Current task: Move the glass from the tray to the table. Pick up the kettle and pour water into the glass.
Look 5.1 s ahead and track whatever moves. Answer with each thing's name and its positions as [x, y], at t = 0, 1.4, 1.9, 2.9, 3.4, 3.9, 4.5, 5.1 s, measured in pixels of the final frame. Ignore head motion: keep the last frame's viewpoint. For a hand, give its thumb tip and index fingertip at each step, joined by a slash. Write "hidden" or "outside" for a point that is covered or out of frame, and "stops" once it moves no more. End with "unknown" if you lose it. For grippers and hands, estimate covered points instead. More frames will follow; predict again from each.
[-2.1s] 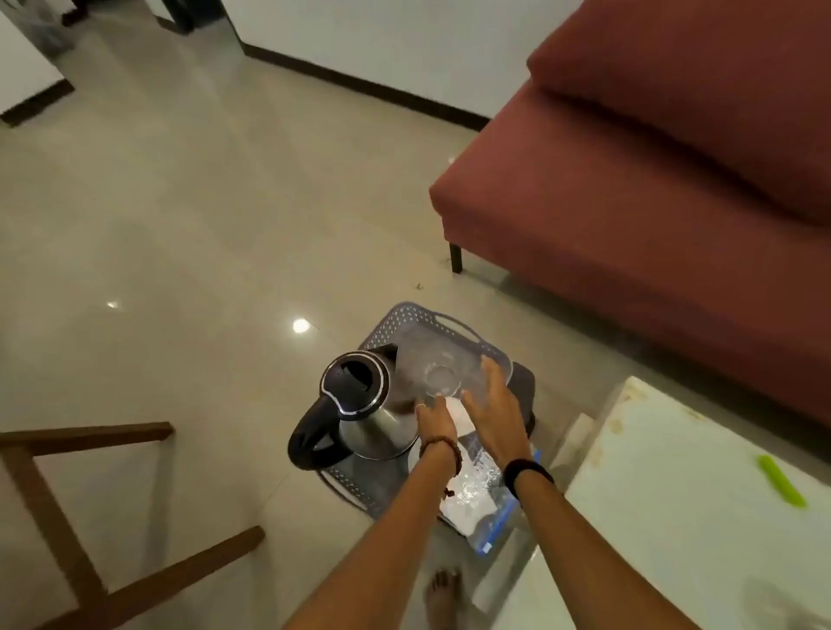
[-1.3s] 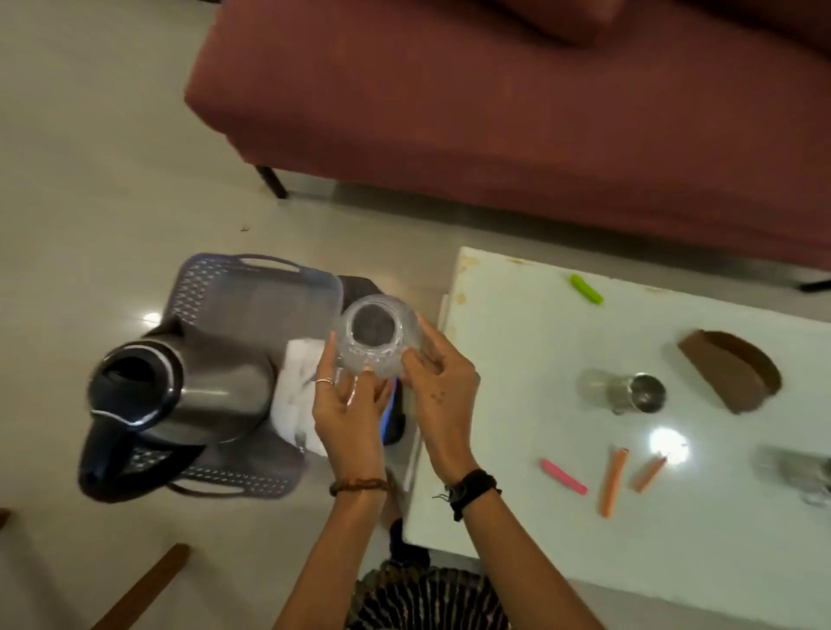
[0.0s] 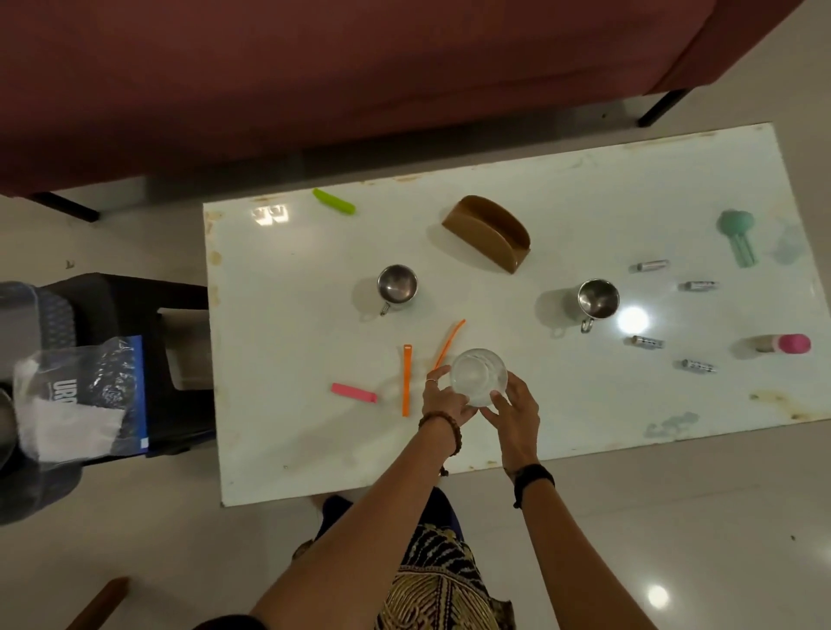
steel electric kettle: hidden outside outside [520, 508] [518, 500] [529, 506] stops
left hand: [468, 404]/[453, 370] outside outside [482, 405]/[466, 353] [470, 400]/[460, 350] [475, 410]/[465, 350] stops
right hand: [494, 394]/[498, 372] outside outside [525, 539]/[535, 559] [521, 508]/[525, 522] [524, 498]/[536, 526] [520, 500]/[527, 528] [523, 496]/[533, 524]

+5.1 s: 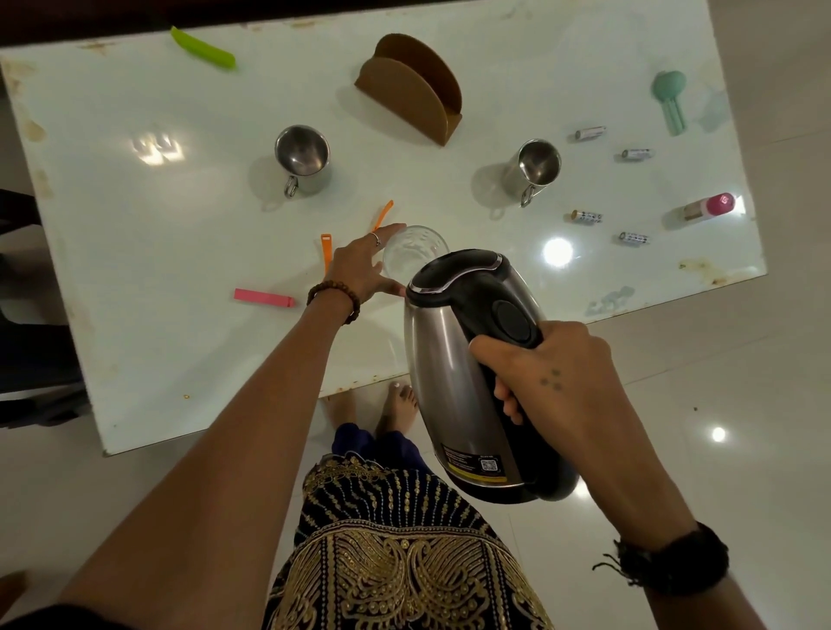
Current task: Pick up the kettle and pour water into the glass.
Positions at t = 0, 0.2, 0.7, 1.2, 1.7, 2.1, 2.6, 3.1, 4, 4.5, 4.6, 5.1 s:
right hand: [477, 343]/[490, 374] [477, 339]/[492, 368] [468, 340]/[480, 366] [465, 345]/[476, 369] [465, 343]/[477, 369] [469, 345]/[480, 374] [469, 343]/[480, 370] [468, 343]/[479, 365] [470, 345]/[483, 372] [463, 342]/[476, 367] [461, 341]/[473, 366] [461, 334]/[471, 359]

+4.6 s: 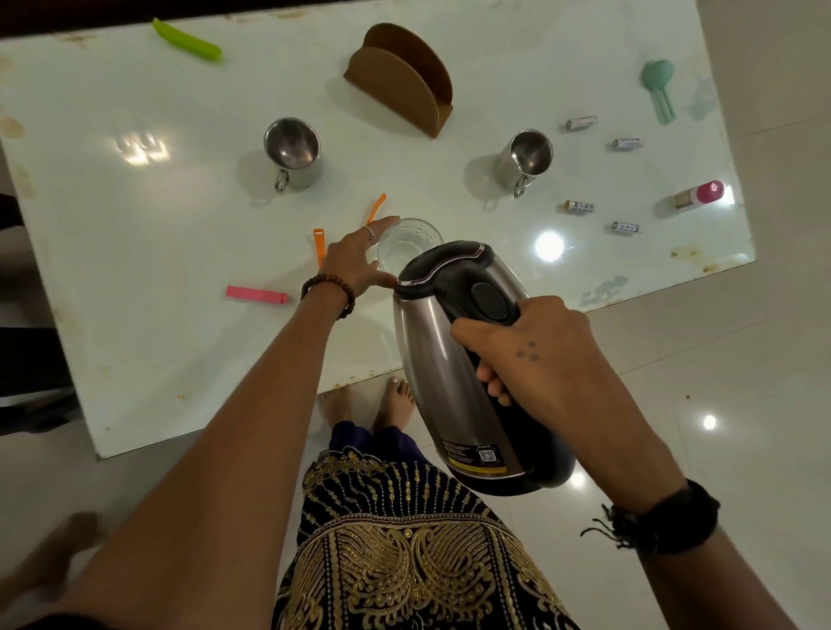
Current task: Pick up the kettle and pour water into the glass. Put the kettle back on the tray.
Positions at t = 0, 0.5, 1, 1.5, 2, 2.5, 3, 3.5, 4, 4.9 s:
steel electric kettle: [471, 365] [471, 363] [469, 361] [466, 363] [469, 363] [417, 374] outside hidden outside outside
left hand: [402, 279]/[393, 221] [388, 276]/[393, 220] [388, 278]/[394, 221] [387, 275]/[394, 220] [389, 274]/[393, 219] [344, 289]/[332, 242] outside outside outside outside
right hand: [459, 329]/[472, 353] [459, 322]/[470, 347] [456, 320]/[467, 346] [456, 321]/[465, 349] [454, 318]/[463, 342] [436, 364]/[460, 394] outside unknown

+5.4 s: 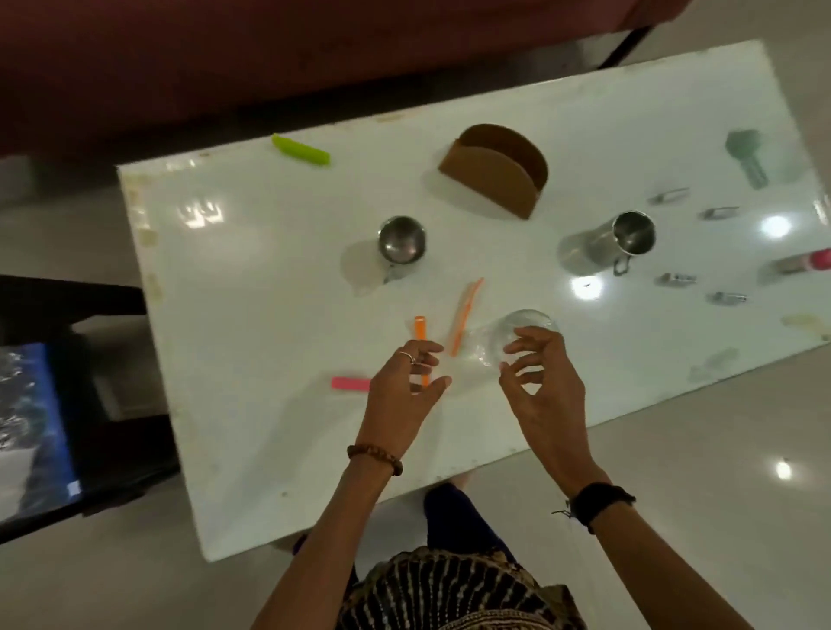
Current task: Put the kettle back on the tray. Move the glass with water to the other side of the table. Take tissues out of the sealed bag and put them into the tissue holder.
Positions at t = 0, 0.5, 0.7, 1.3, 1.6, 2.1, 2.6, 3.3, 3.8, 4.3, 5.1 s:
clear drinking glass: [519, 338] [520, 347] [518, 346] [590, 291] [684, 138] [633, 126] [630, 133] stops
clear zip bag with blue seal: [32, 429] [32, 429] [32, 429] [32, 429] [32, 429] [32, 429] [32, 429] [32, 429] [32, 429] outside [301, 405]
white tissues: [16, 481] [16, 481] [16, 481] [16, 481] [16, 481] [16, 481] [16, 481] [16, 481] [16, 481] outside [285, 406]
left hand: [450, 378]/[449, 351] [531, 383]/[509, 309] [534, 382]/[511, 311] [618, 320]/[584, 246] [723, 165]/[671, 105] [642, 152]/[609, 105] [637, 161]/[608, 110] [465, 266]/[472, 258] outside outside [201, 340]/[186, 334]
right hand: [497, 365]/[511, 333] [513, 383]/[546, 309] [508, 378]/[539, 311] [590, 323]/[607, 248] [691, 172]/[714, 86] [645, 149]/[653, 91] [633, 163]/[643, 99] [510, 301]/[484, 278] [70, 525]/outside [32, 480]/outside [278, 340]/[196, 325]

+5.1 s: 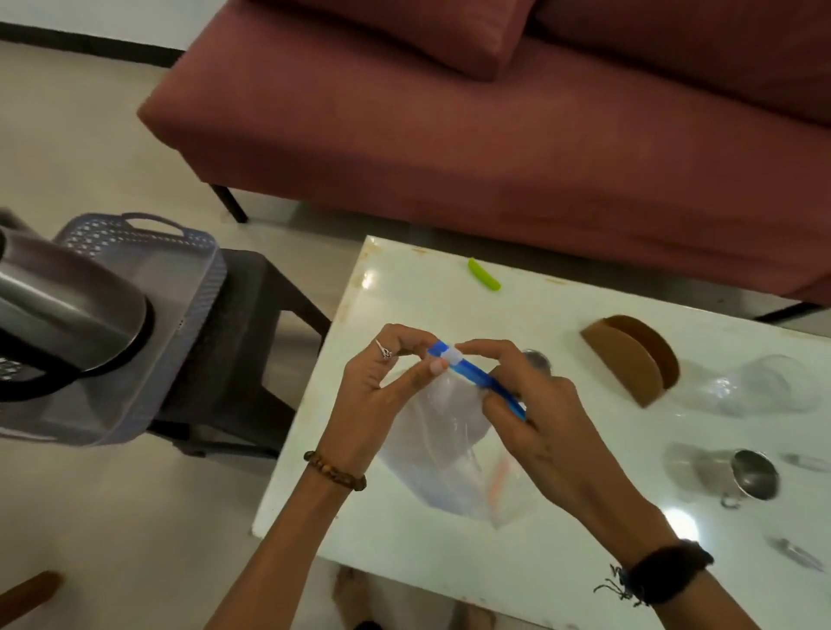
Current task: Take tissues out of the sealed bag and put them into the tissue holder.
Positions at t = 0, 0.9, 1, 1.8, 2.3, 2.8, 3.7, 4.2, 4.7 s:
clear zip bag with blue seal: [448, 435] [475, 443] [480, 467] [523, 464] [540, 442] [525, 429] [386, 455] stops
white tissues: [441, 429] [524, 472] [532, 476] [559, 483] [588, 482] [565, 466] [552, 411] [548, 394] [550, 403]
left hand: [450, 360]/[447, 353] [438, 334]/[457, 372] [516, 404]/[513, 413] [524, 415]/[512, 421] [461, 395]/[471, 384] [460, 375]/[475, 375] [485, 350]/[548, 352] [523, 341]/[549, 323] [482, 309]/[541, 317]
right hand: [478, 384]/[450, 351] [595, 424]/[593, 419] [590, 421]/[584, 416] [623, 442]/[591, 422] [569, 457]/[571, 439] [582, 461]/[601, 459] [599, 437]/[614, 430] [526, 391]/[547, 371] [603, 364]/[602, 361]

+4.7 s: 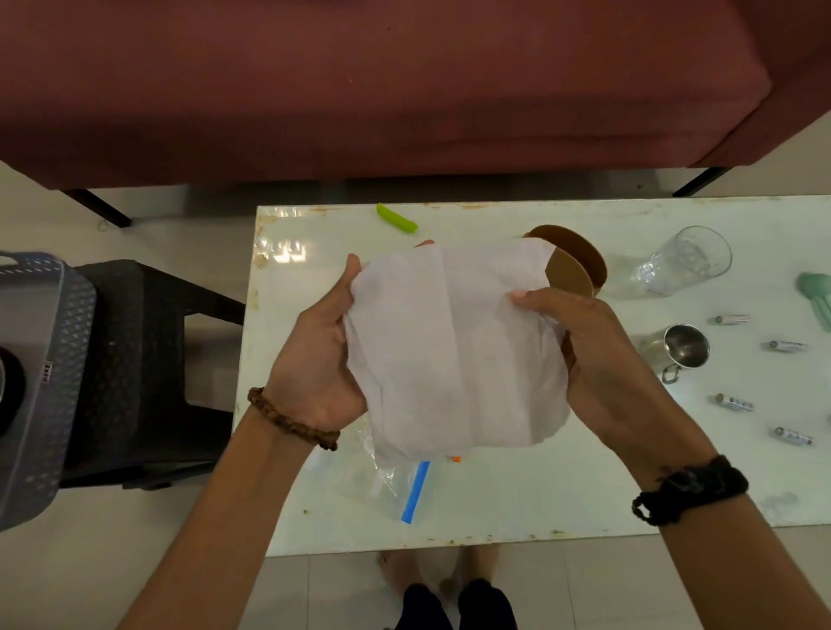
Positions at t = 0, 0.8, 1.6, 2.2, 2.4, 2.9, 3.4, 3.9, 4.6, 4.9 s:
white tissues: [457, 348] [473, 339] [491, 348] [488, 333] [498, 322] [627, 330] [641, 250] [571, 250] [595, 266] [594, 269]
brown tissue holder: [571, 258] [571, 258] [571, 258] [571, 258] [571, 258] [571, 258] [571, 258] [571, 258] [589, 266] [589, 264]
left hand: [360, 263]/[428, 254] [442, 265]/[487, 269] [386, 316]/[466, 307] [430, 290]/[505, 293] [450, 292]/[524, 295] [571, 266]/[600, 266] [603, 241]/[616, 222] [538, 231]/[541, 223] [576, 242]/[573, 242] [578, 240]/[583, 237]
right hand: [509, 287]/[501, 286] [477, 296]/[485, 353] [539, 300]/[524, 284] [514, 357]/[510, 298] [504, 364]/[508, 302] [642, 304]/[619, 313] [676, 257]/[665, 256] [612, 272]/[605, 249] [635, 273]/[611, 258] [626, 274]/[606, 259]

